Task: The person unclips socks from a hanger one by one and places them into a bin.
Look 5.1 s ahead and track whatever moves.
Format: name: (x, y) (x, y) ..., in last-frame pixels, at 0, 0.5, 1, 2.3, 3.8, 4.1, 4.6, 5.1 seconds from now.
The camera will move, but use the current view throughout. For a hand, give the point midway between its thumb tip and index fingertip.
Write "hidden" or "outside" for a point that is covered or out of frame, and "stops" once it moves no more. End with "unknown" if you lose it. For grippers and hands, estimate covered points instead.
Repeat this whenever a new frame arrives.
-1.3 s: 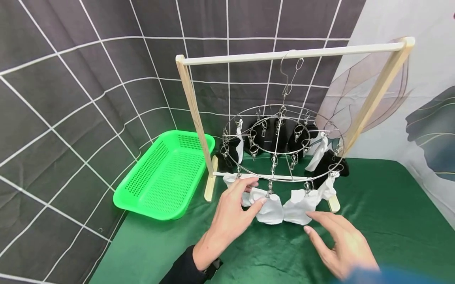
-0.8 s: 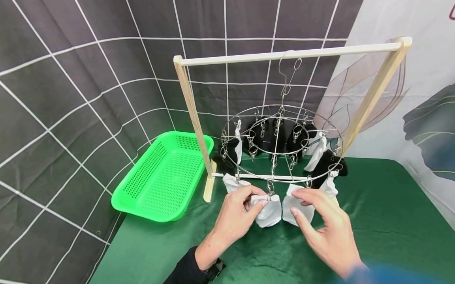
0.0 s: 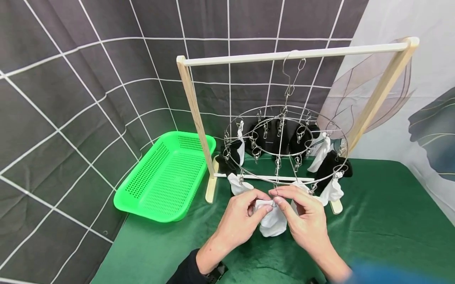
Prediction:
white sock: (272, 219) (274, 222) (248, 216) (157, 191) (161, 202) stops
white sock: (300, 189) (300, 189) (300, 189) (300, 189) (300, 189) (300, 189) (284, 210) (283, 224)
left hand: (274, 206) (275, 210) (239, 199) (139, 178) (253, 212) (270, 203) (284, 208) (280, 211)
right hand: (278, 198) (279, 201) (281, 200) (284, 196) (320, 179) (311, 183) (299, 189) (308, 191)

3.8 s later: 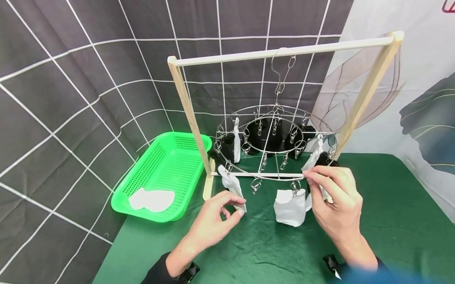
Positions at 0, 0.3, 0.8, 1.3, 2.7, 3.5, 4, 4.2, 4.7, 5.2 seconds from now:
white sock: (290, 207) (290, 207) (274, 205) (274, 219) (263, 230) (161, 193) (158, 198) stops
left hand: (247, 209) (264, 199) (278, 204) (274, 207) (262, 216) (146, 186) (137, 184) (140, 183) (240, 181) (261, 177)
right hand: (311, 175) (302, 178) (290, 184) (299, 186) (279, 196) (277, 195) (278, 194) (277, 194) (269, 194) (266, 195)

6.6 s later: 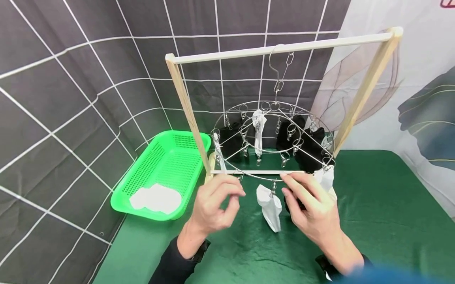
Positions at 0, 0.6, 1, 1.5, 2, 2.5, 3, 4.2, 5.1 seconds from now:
white sock: (269, 207) (267, 210) (264, 218) (270, 222) (274, 225) (274, 228) (230, 209) (158, 193) (160, 197)
left hand: (242, 191) (267, 195) (268, 206) (272, 207) (275, 211) (275, 216) (229, 200) (135, 181) (262, 183)
right hand: (286, 183) (280, 187) (279, 187) (280, 191) (274, 194) (277, 196) (277, 195) (274, 195) (268, 196)

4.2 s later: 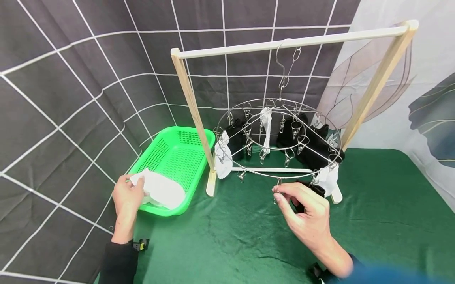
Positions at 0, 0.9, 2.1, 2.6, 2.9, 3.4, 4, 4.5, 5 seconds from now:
black sock: (306, 197) (306, 197) (306, 197) (306, 197) (306, 197) (264, 210) (270, 214) (278, 223) (274, 229)
left hand: (139, 177) (266, 181) (237, 170) (241, 181) (253, 196) (262, 192) (268, 203) (277, 208) (275, 218)
right hand: (278, 194) (273, 195) (315, 172) (301, 181) (298, 182) (294, 182) (301, 182) (275, 195) (280, 196)

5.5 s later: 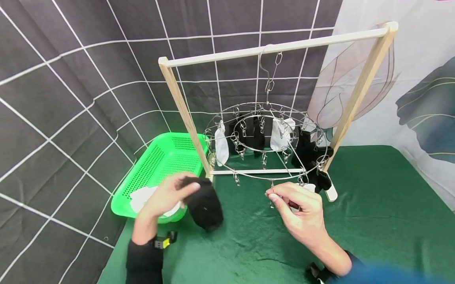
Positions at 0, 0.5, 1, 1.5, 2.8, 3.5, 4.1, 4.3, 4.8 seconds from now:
black sock: (203, 203) (158, 193) (156, 198) stops
white sock: (307, 188) (307, 188) (307, 188) (307, 188) (307, 188) (307, 188) (307, 188) (260, 211) (264, 216)
left hand: (201, 186) (142, 182) (137, 173) (246, 191) (237, 174) (228, 169) (260, 195) (269, 195) (268, 204)
right hand: (272, 196) (270, 197) (269, 196) (263, 197) (294, 180) (291, 180) (286, 181) (284, 182) (280, 183)

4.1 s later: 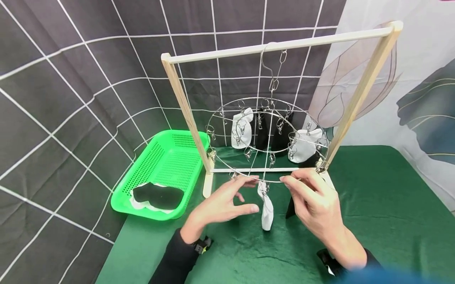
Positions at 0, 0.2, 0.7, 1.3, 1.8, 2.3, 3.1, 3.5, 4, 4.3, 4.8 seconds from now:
white sock: (267, 207) (267, 210) (270, 215) (273, 222) (276, 227) (231, 210) (158, 193) (164, 196) stops
left hand: (261, 194) (270, 194) (269, 203) (273, 206) (277, 212) (228, 191) (140, 180) (159, 169) (257, 178) (257, 178) (247, 179)
right hand: (288, 180) (286, 181) (283, 182) (268, 192) (273, 193) (276, 193) (272, 193) (272, 192) (269, 193) (267, 193) (298, 181)

